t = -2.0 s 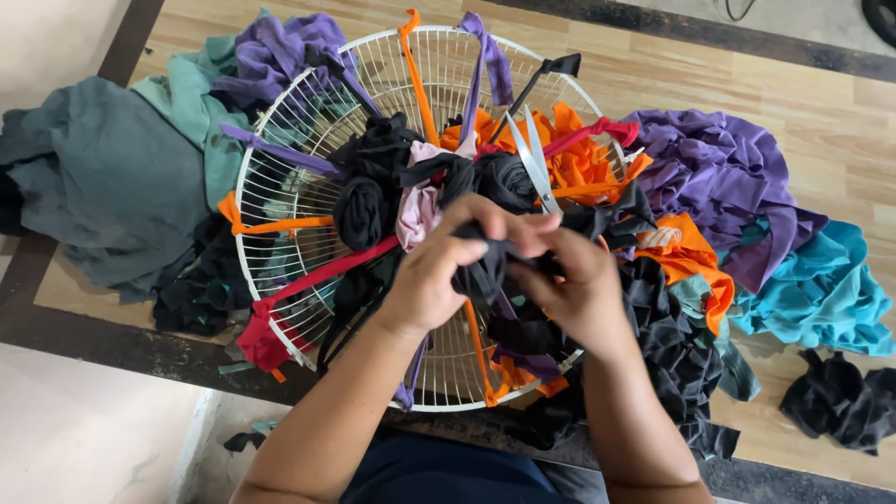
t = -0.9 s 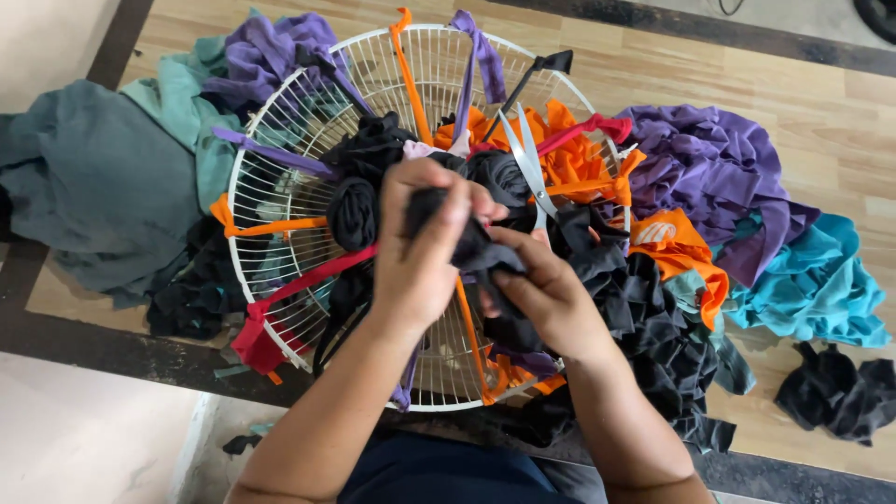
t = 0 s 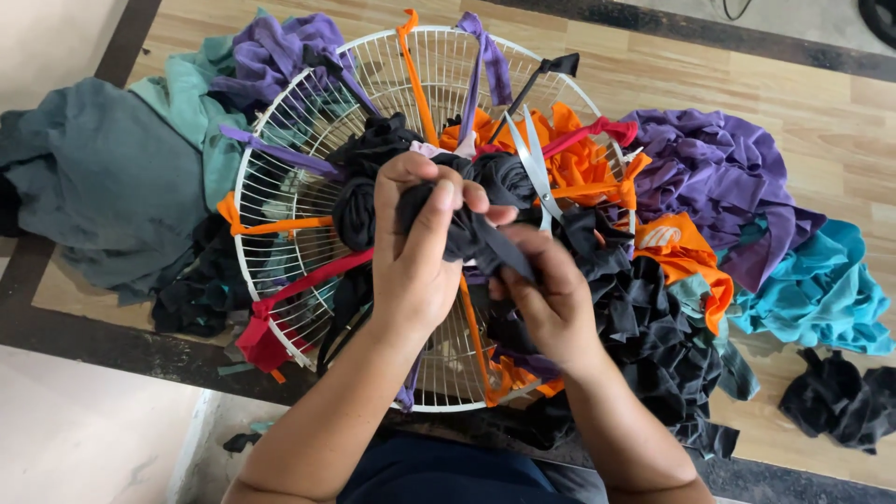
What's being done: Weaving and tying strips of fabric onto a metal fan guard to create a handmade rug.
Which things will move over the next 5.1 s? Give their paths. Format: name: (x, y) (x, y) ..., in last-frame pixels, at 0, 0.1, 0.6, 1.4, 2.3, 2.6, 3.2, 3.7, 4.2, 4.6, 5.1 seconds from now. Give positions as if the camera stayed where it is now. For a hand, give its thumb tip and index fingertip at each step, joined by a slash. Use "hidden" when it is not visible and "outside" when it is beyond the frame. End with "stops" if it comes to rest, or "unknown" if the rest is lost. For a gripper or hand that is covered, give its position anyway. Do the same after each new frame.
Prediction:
rolled ball of black fabric strip: (441, 220) (439, 219) (455, 236) (517, 302) (547, 294) (489, 261) (540, 318) (489, 235) (530, 299) (506, 289) (481, 221)
left hand: (454, 195)/(441, 175) (446, 189)/(436, 173) (468, 205)/(460, 187) (520, 334)/(558, 226) (543, 337)/(562, 259) (525, 252)/(532, 192) (559, 354)/(578, 262) (486, 206)/(510, 183) (562, 336)/(570, 253) (532, 284)/(556, 208) (494, 198)/(479, 173)
right hand: (504, 274)/(501, 239) (525, 272)/(537, 221) (506, 285)/(488, 314) (556, 300)/(556, 285) (585, 274)/(591, 260) (551, 253)/(561, 244) (566, 303)/(575, 282) (511, 288)/(529, 286) (558, 309)/(553, 288) (565, 270)/(572, 254) (507, 300)/(497, 261)

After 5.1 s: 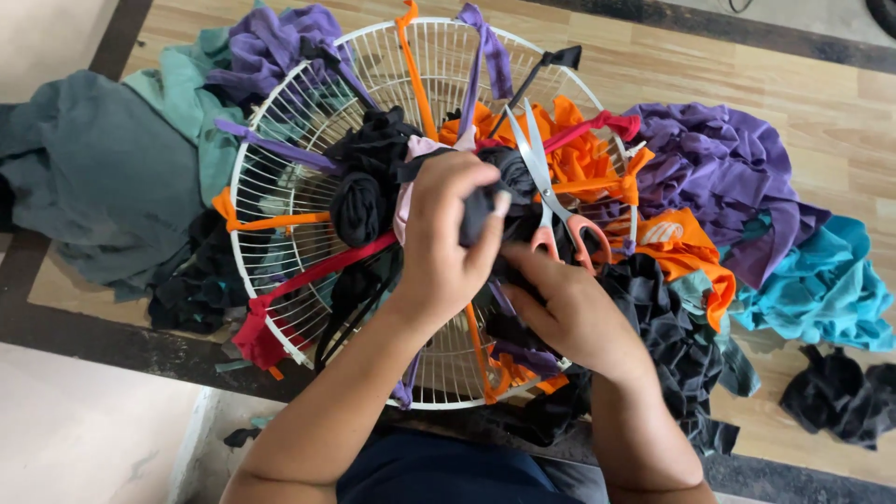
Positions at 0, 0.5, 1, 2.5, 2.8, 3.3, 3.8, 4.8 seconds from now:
rolled ball of black fabric strip: (480, 214) (554, 287) (487, 231) (416, 188) (424, 186) (431, 186) stops
left hand: (494, 191)/(478, 165) (568, 316)/(594, 223) (493, 205)/(500, 179) (409, 205)/(390, 164) (407, 204)/(395, 167) (584, 346)/(577, 329) (611, 258)/(606, 264) (645, 372)/(637, 347)
right hand: (507, 295)/(496, 255) (592, 263)/(602, 252) (531, 255)/(541, 243) (661, 253)/(657, 187) (664, 282)/(654, 237) (656, 285)/(644, 247) (842, 197)/(815, 186) (687, 261)/(683, 235)

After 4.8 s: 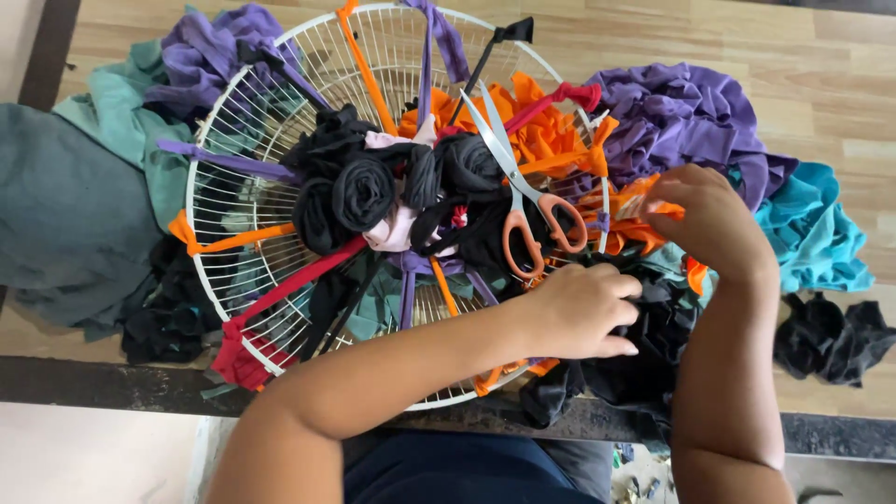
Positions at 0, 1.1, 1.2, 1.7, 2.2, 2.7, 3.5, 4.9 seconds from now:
orange fabric with white print: (644, 214) (647, 293) (654, 304) (619, 292) stops
bunch of purple fabric strips: hidden hidden (627, 179) (615, 234) (540, 178) (454, 186) (547, 224) (459, 235)
left hand: (618, 347)/(609, 323) (626, 334)/(628, 301) (647, 359)/(663, 314) (602, 248)/(611, 219) (443, 108)/(461, 101) (155, 110)/(178, 79) (490, 242)/(476, 184) (361, 199)/(387, 221)
right hand: (651, 229)/(645, 202) (642, 180)/(639, 168) (634, 188)/(628, 176) (594, 253)/(594, 213) (662, 231)/(654, 207) (727, 173)/(723, 155) (705, 151)/(690, 141) (516, 244)/(500, 213)

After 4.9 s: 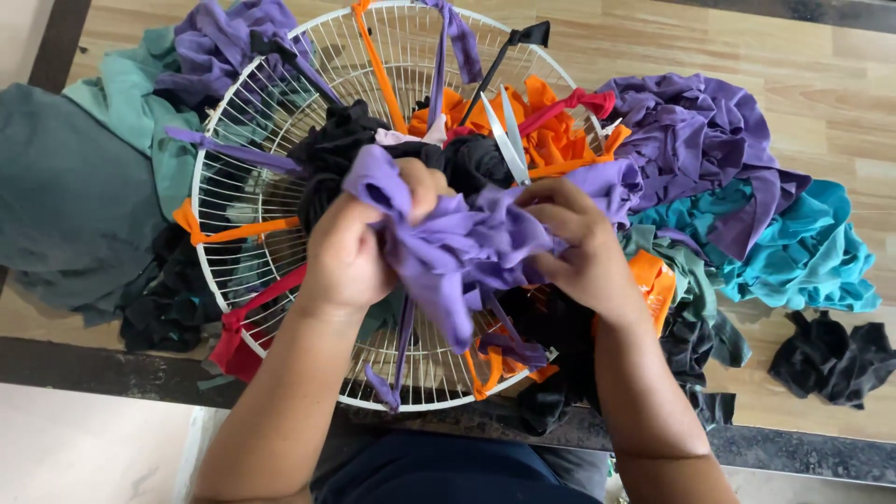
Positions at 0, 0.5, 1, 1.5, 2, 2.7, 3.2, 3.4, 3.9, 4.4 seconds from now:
bunch of purple fabric strips: (476, 238) (490, 217) (477, 217) (548, 208) (626, 148) (647, 186) stops
turquoise fabric strip: hidden hidden hidden hidden hidden hidden (716, 257) (727, 236) (579, 247) (562, 313)
left hand: (386, 197)/(410, 221) (336, 175)/(363, 200) (425, 203)/(444, 184) (502, 202)/(494, 151) (644, 189)/(626, 113) (691, 309)/(692, 298) (721, 281)/(721, 262) (689, 265)/(690, 235) (508, 243)/(527, 234) (558, 311)/(558, 299)
right hand: (531, 250)/(518, 219) (683, 185)/(664, 172) (547, 282)/(570, 164) (575, 246)/(566, 202) (629, 239)/(660, 168) (744, 251)/(732, 232) (706, 272)/(716, 268) (612, 306)/(626, 296) (696, 273)/(704, 252) (598, 314)/(605, 288)

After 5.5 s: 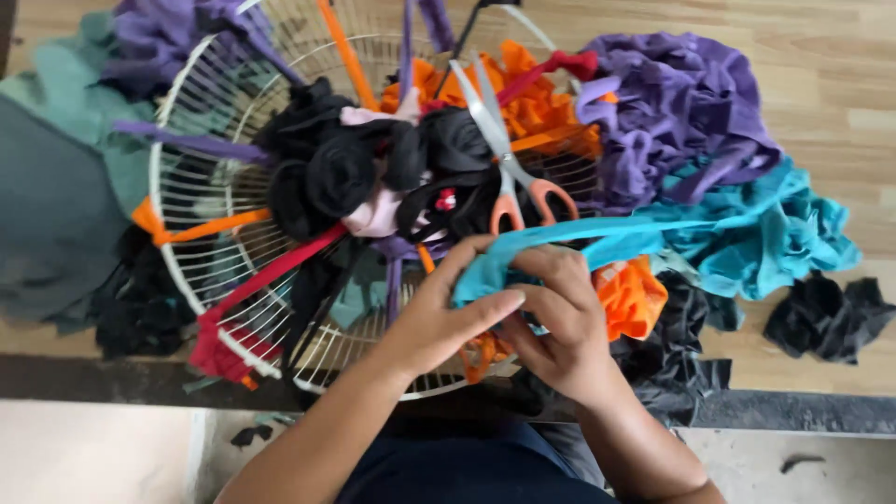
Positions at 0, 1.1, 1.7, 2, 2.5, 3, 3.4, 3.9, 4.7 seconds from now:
turquoise fabric strip: (525, 249) (440, 279) (440, 278) (406, 289) (338, 292) (353, 228) (403, 284) (343, 251) (421, 268)
bunch of turquoise fabric: (756, 231) (756, 231) (673, 233) (430, 220) (403, 298) (713, 170) (548, 177) (614, 181) (502, 182)
left hand: (511, 292)/(510, 249) (479, 329)/(479, 272) (462, 297)/(463, 263) (456, 322)/(458, 262) (402, 315)/(392, 277) (308, 228)/(307, 198) (418, 287)/(443, 250) (284, 216)/(317, 202) (376, 260)/(375, 230)
right hand: (501, 315)/(507, 289) (461, 334)/(425, 313) (636, 269)/(643, 243) (439, 333)/(412, 293) (426, 332)/(413, 235) (820, 169)/(799, 138) (487, 289)/(483, 189) (712, 173)/(705, 147) (686, 156)/(642, 151)

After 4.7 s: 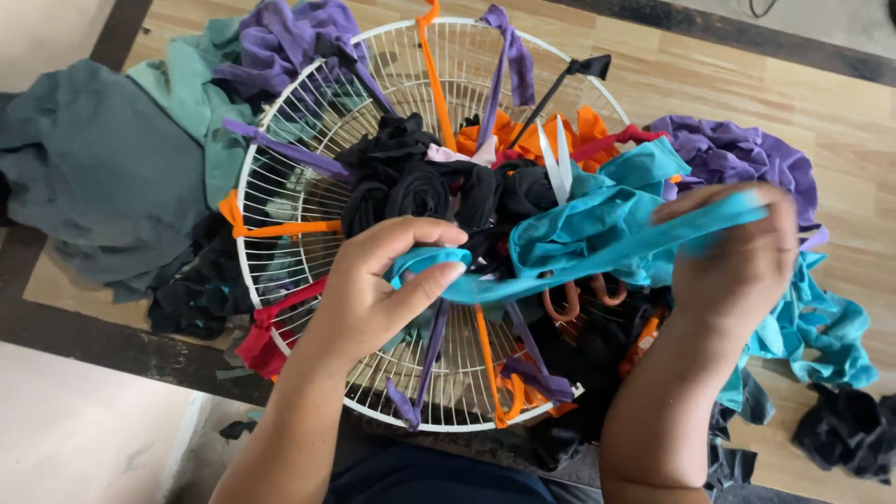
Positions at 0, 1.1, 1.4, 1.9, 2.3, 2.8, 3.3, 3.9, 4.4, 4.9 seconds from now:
turquoise fabric strip: (490, 284) (551, 304) (515, 298) (490, 301) (463, 330) (502, 288) (516, 270) (515, 262) (508, 266) (507, 272)
bunch of turquoise fabric: (602, 217) (602, 217) (602, 217) (620, 200) (648, 217) stops
left hand: (455, 269)/(457, 241) (535, 315)/(553, 301) (514, 340)/(506, 319) (519, 291)/(521, 293) (507, 272)/(507, 260) (520, 280)/(527, 241) (519, 266)/(516, 243) (517, 264)/(508, 248) (524, 269)/(514, 252) (522, 274)/(507, 264)
right hand: (768, 217)/(721, 205) (578, 250)/(587, 239) (569, 273)/(573, 267) (597, 242)/(583, 216) (628, 236)/(643, 186) (539, 268)/(547, 257) (539, 259)/(552, 247) (532, 262)/(546, 253) (557, 254)/(545, 248) (527, 266)/(536, 260)

